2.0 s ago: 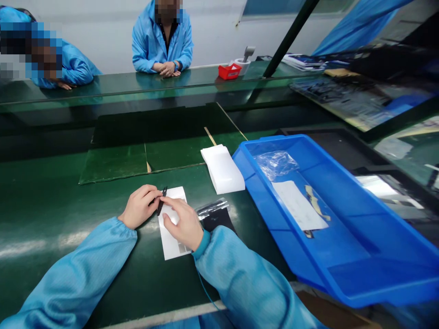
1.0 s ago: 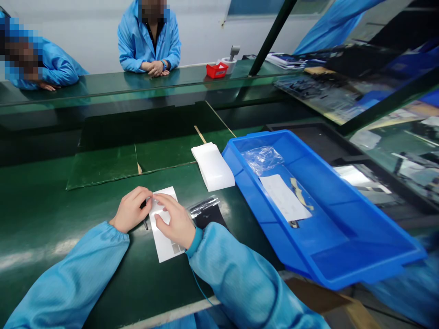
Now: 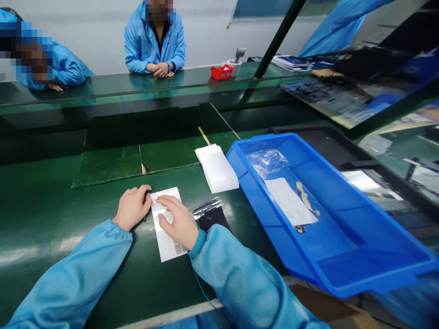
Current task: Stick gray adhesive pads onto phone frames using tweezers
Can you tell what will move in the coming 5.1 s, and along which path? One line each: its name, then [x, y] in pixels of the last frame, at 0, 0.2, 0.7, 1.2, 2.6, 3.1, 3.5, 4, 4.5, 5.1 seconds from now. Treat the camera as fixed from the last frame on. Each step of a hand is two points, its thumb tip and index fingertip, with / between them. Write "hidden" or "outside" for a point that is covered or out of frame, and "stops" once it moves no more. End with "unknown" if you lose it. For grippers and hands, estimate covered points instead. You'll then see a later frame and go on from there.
black tweezers: [145, 208] [148, 206] [157, 198] [158, 204] [149, 203] [143, 196] [139, 197] [138, 198] [141, 193] [145, 189]
left hand: [148, 195]/[150, 190] [147, 193]/[149, 185] [152, 196]/[153, 186] [154, 197]/[159, 191] [155, 199]/[159, 187] [151, 197]/[155, 191] [148, 197]/[152, 192] [150, 198]/[154, 193] [152, 198]/[151, 200] [154, 198]/[150, 201]
right hand: [163, 215]/[154, 201] [163, 215]/[153, 200] [162, 215]/[156, 192] [163, 214]/[155, 193] [163, 217]/[158, 189] [164, 215]/[160, 188] [164, 214]/[160, 189] [164, 214]/[157, 191] [163, 214]/[154, 199] [160, 210]/[156, 211]

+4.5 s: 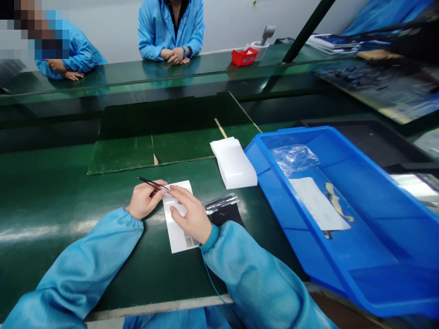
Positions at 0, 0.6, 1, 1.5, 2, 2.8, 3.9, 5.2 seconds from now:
black tweezers: [154, 184] [157, 181] [165, 182] [173, 182] [175, 184] [176, 179] [186, 208] [187, 210]
left hand: [164, 190]/[163, 192] [166, 189]/[162, 193] [168, 193]/[161, 201] [169, 195]/[170, 198] [169, 196]/[170, 198] [169, 197]/[174, 192] [168, 193]/[171, 191] [168, 192]/[172, 193]
right hand: [175, 206]/[166, 191] [172, 202]/[168, 203] [172, 202]/[169, 198] [173, 202]/[172, 203] [174, 202]/[172, 202] [176, 204]/[172, 196] [174, 202]/[175, 194] [177, 203]/[174, 200]

